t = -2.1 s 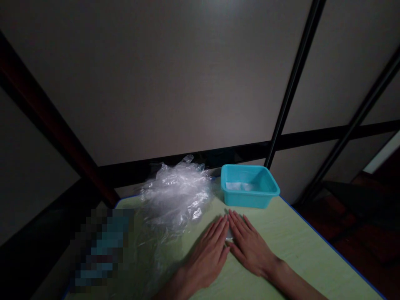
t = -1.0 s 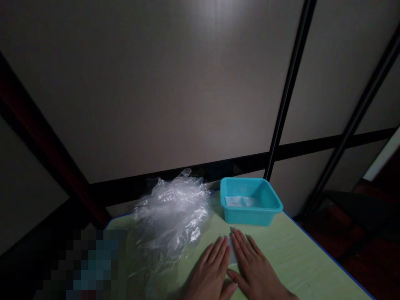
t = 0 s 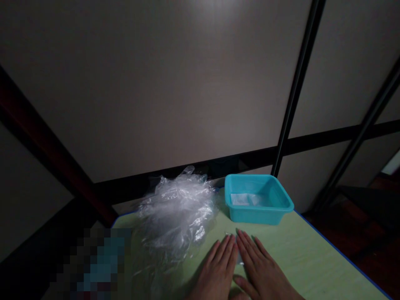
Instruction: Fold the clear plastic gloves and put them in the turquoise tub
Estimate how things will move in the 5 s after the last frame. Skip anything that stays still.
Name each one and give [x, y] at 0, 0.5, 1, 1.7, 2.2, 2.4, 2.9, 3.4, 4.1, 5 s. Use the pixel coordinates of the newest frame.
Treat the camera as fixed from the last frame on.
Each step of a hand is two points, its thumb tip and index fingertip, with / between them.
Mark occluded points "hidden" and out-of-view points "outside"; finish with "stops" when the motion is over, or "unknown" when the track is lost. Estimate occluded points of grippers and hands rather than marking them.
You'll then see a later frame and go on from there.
folded clear plastic glove: [238, 253] [242, 250] [242, 249] [240, 248] [240, 249] [241, 248] [244, 260] [242, 258] [239, 249] [240, 247]
left hand: [242, 293]/[240, 247] [239, 296]/[240, 246] [240, 298]/[241, 247] [232, 278]/[240, 253] [234, 278]/[243, 259] [233, 278]/[242, 257] [234, 254]/[234, 263] [232, 248]/[228, 257] [236, 259]/[234, 238] [233, 258]/[229, 229]
right hand: [237, 280]/[234, 242] [252, 270]/[242, 253] [253, 263]/[252, 273] [251, 261]/[246, 264] [254, 259]/[248, 261] [256, 263]/[248, 263] [250, 252]/[250, 244] [249, 252]/[242, 239] [244, 254]/[240, 238] [247, 248]/[243, 233]

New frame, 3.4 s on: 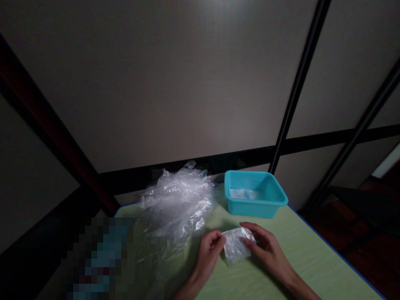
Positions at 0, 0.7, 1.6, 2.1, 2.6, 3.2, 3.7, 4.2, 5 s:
folded clear plastic glove: [238, 244] [235, 237] [236, 235] [238, 233] [254, 227] [266, 181] [256, 197] [251, 200] [246, 203]
left hand: [229, 235]/[225, 244] [232, 246]/[230, 228] [230, 245]/[227, 219] [230, 241]/[224, 218] [225, 195]/[221, 194] [229, 202]/[224, 199] [231, 208]/[226, 206] stops
right hand: [244, 239]/[238, 228] [240, 241]/[236, 227] [243, 236]/[239, 224] [246, 234]/[242, 222] [263, 217]/[258, 217] [273, 178]/[269, 176] [259, 189]/[249, 181] [258, 191]/[252, 197] [259, 197]/[250, 199]

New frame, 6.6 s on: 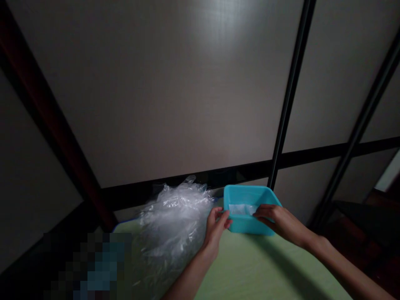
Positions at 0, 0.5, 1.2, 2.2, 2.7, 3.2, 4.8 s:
left hand: [229, 211]/[224, 211] [170, 276]/[169, 252] outside/[204, 285] [235, 263]/[231, 274] [217, 251]/[211, 258] [219, 252]/[216, 259] outside/[249, 286]
right hand: [258, 218]/[252, 221] [259, 257]/[248, 256] [252, 292]/[241, 288] [252, 261]/[251, 237] outside/[258, 246] [254, 272]/[251, 233] outside

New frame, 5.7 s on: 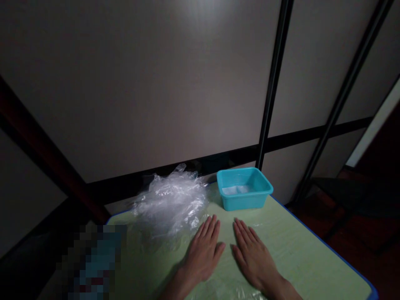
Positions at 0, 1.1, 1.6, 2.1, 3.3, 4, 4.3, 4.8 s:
clear plastic glove: [229, 258] [240, 264] [249, 256] [243, 260] [239, 263] [248, 268] [245, 265] [247, 263]
left hand: [223, 244]/[221, 223] [230, 260]/[222, 230] [228, 278]/[219, 241] [226, 277]/[219, 239] outside outside/[250, 264] [224, 268]/[226, 238] [236, 299]/[245, 270]
right hand: [233, 246]/[233, 225] [243, 233]/[243, 213] [221, 257]/[219, 234] [259, 245]/[255, 224] [259, 259]/[254, 231] [275, 255]/[267, 229] [263, 268]/[255, 238] outside

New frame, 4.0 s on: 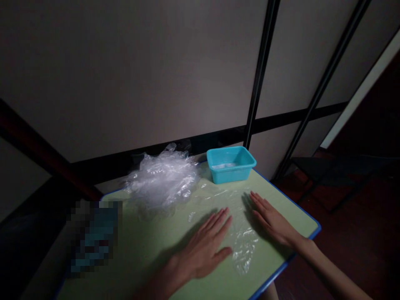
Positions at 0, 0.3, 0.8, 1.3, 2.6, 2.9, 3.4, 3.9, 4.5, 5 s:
clear plastic glove: [231, 223] [229, 223] [231, 220] [230, 219] [226, 211] stops
left hand: [231, 251]/[233, 219] [212, 227]/[214, 205] [221, 244]/[229, 225] [223, 242]/[232, 229] [242, 261]/[244, 226] [238, 262]/[243, 227] [239, 261]/[241, 224] [234, 259]/[237, 223] unknown
right hand: [253, 213]/[249, 196] [243, 223]/[239, 203] [251, 248]/[254, 251] [248, 241]/[250, 250] [253, 261]/[241, 226] [253, 266]/[243, 226] [271, 246]/[267, 215] [240, 263]/[235, 223] [269, 243]/[269, 212] [237, 251]/[236, 215]

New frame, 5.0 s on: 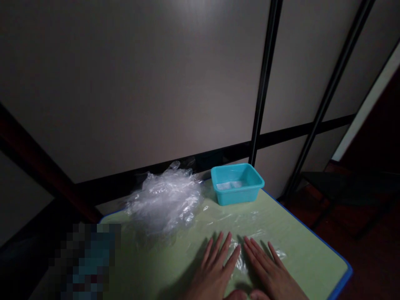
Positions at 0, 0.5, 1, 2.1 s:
left hand: [246, 299]/[242, 250] [209, 211]/[214, 206] [210, 208]/[213, 207] [230, 256]/[228, 228]
right hand: [248, 298]/[246, 248] [239, 279]/[233, 254] [241, 275]/[235, 252] [228, 248]/[222, 220]

